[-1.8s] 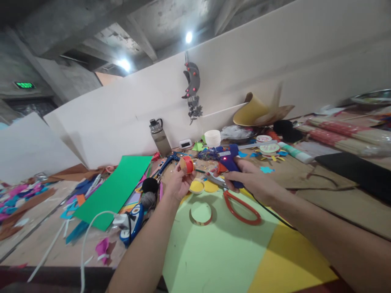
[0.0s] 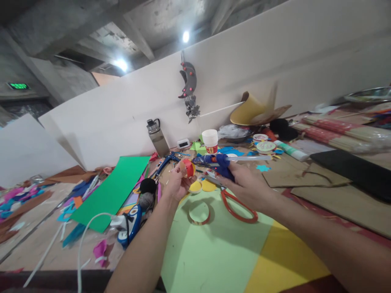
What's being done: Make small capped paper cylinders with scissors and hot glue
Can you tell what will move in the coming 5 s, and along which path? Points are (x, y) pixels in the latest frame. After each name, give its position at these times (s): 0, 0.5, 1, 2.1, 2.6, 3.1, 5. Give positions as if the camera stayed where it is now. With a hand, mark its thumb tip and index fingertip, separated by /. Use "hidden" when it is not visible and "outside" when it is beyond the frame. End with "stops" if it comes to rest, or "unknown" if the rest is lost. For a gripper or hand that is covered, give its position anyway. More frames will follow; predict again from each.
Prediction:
blue hot glue gun: (221, 164) (221, 165) (222, 164) (222, 164) (223, 163) (224, 162) (284, 172)
right hand: (214, 174)/(214, 173) (214, 176)/(213, 175) (216, 173)/(216, 174) (217, 175)/(215, 175) (218, 174)/(217, 174) (219, 172)/(219, 173) (279, 167)/(286, 171)

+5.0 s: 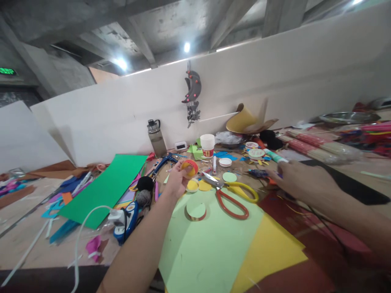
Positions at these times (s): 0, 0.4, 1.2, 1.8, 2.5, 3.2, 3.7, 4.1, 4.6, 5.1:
red paper cylinder with yellow cap: (190, 168) (192, 169) (200, 169) (198, 166) (202, 169) (199, 168) stops
blue hot glue gun: (272, 175) (281, 181) stops
left hand: (193, 166)/(187, 163) (197, 167)/(188, 163) (196, 164)/(195, 158) (196, 162)/(190, 155) (197, 162)/(196, 159) (195, 162)/(199, 160) stops
right hand: (268, 171)/(273, 174) (194, 173)/(195, 166) (203, 172)/(202, 166) (203, 169)/(202, 164) (203, 170)/(205, 168) (203, 171)/(206, 167) (204, 166)/(210, 163) (204, 168)/(209, 165) (204, 170)/(208, 165) (206, 164)/(211, 163)

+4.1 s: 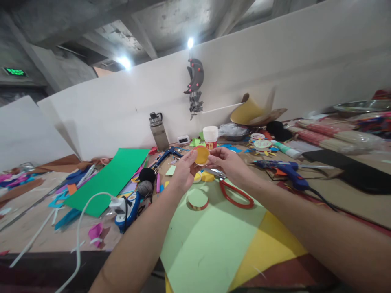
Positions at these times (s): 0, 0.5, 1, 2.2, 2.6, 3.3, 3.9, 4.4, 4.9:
left hand: (197, 150)/(202, 151) (196, 149)/(201, 150) (197, 149)/(201, 150) (203, 157)/(197, 155) (203, 155)/(202, 151) (202, 152)/(205, 150) (201, 156)/(197, 152) (204, 158)/(200, 154) (205, 159)/(201, 155)

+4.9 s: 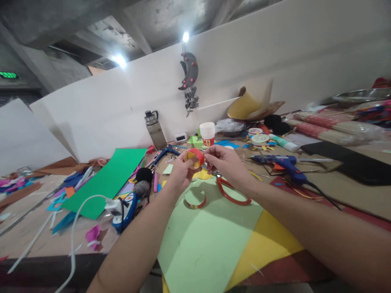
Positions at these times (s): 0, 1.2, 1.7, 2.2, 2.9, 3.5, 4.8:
red paper cylinder with yellow cap: (195, 159) (187, 157) (189, 160) (188, 158) (191, 157) (191, 157) (187, 155)
blue hot glue gun: (287, 164) hidden (296, 145) (259, 150) (212, 158) (212, 160) (223, 154)
left hand: (200, 157)/(197, 153) (191, 158)/(185, 154) (187, 154)/(188, 152) (184, 149)/(185, 152) (183, 149)/(189, 148) (184, 149)/(189, 147) (179, 148)/(186, 147)

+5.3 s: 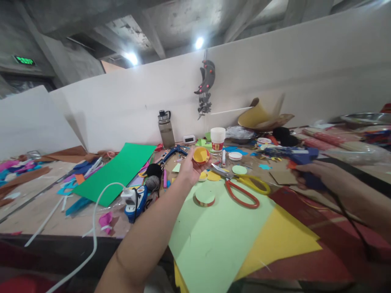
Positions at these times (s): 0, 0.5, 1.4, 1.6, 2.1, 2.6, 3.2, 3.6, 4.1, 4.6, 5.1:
red paper cylinder with yellow cap: (200, 155) (209, 153) (217, 158) (218, 157) (220, 156) (221, 154) (206, 147) (194, 147) (194, 146) (199, 146) (201, 148)
blue hot glue gun: (302, 158) (318, 179) stops
scissors with red and yellow handles: (235, 180) (235, 180) (235, 180) (235, 180) (235, 180) (235, 180) (235, 180) (232, 179) (230, 161) (230, 156) (228, 161)
left hand: (192, 148)/(202, 149) (201, 147)/(203, 147) (215, 152)/(216, 152) (215, 152)/(217, 151) (218, 155)/(218, 152) (223, 159)/(219, 150) (202, 146)/(203, 146) (190, 143)/(193, 142) (190, 142)/(193, 139) (196, 144)/(196, 138) (199, 146)/(199, 140)

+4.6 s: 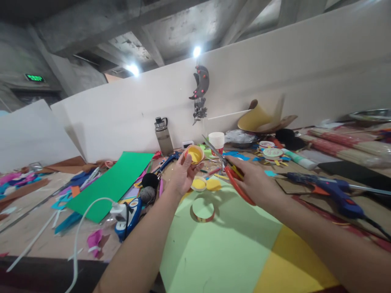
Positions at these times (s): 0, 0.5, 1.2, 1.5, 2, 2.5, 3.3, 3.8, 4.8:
scissors with red and yellow handles: (229, 164) (227, 170) stops
left hand: (191, 152)/(192, 145) (194, 155)/(195, 147) (191, 155)/(187, 145) (191, 155)/(187, 145) (184, 152)/(188, 148) (185, 153)/(193, 152) (174, 147)/(191, 151) (176, 147)/(193, 153) (182, 149)/(190, 148)
right hand: (229, 174)/(222, 158) (227, 177)/(221, 162) (227, 176)/(220, 164) (228, 176)/(221, 163) (231, 178)/(222, 164) (228, 177)/(223, 163) (232, 180)/(223, 167) (228, 179)/(222, 163) (231, 178)/(225, 164)

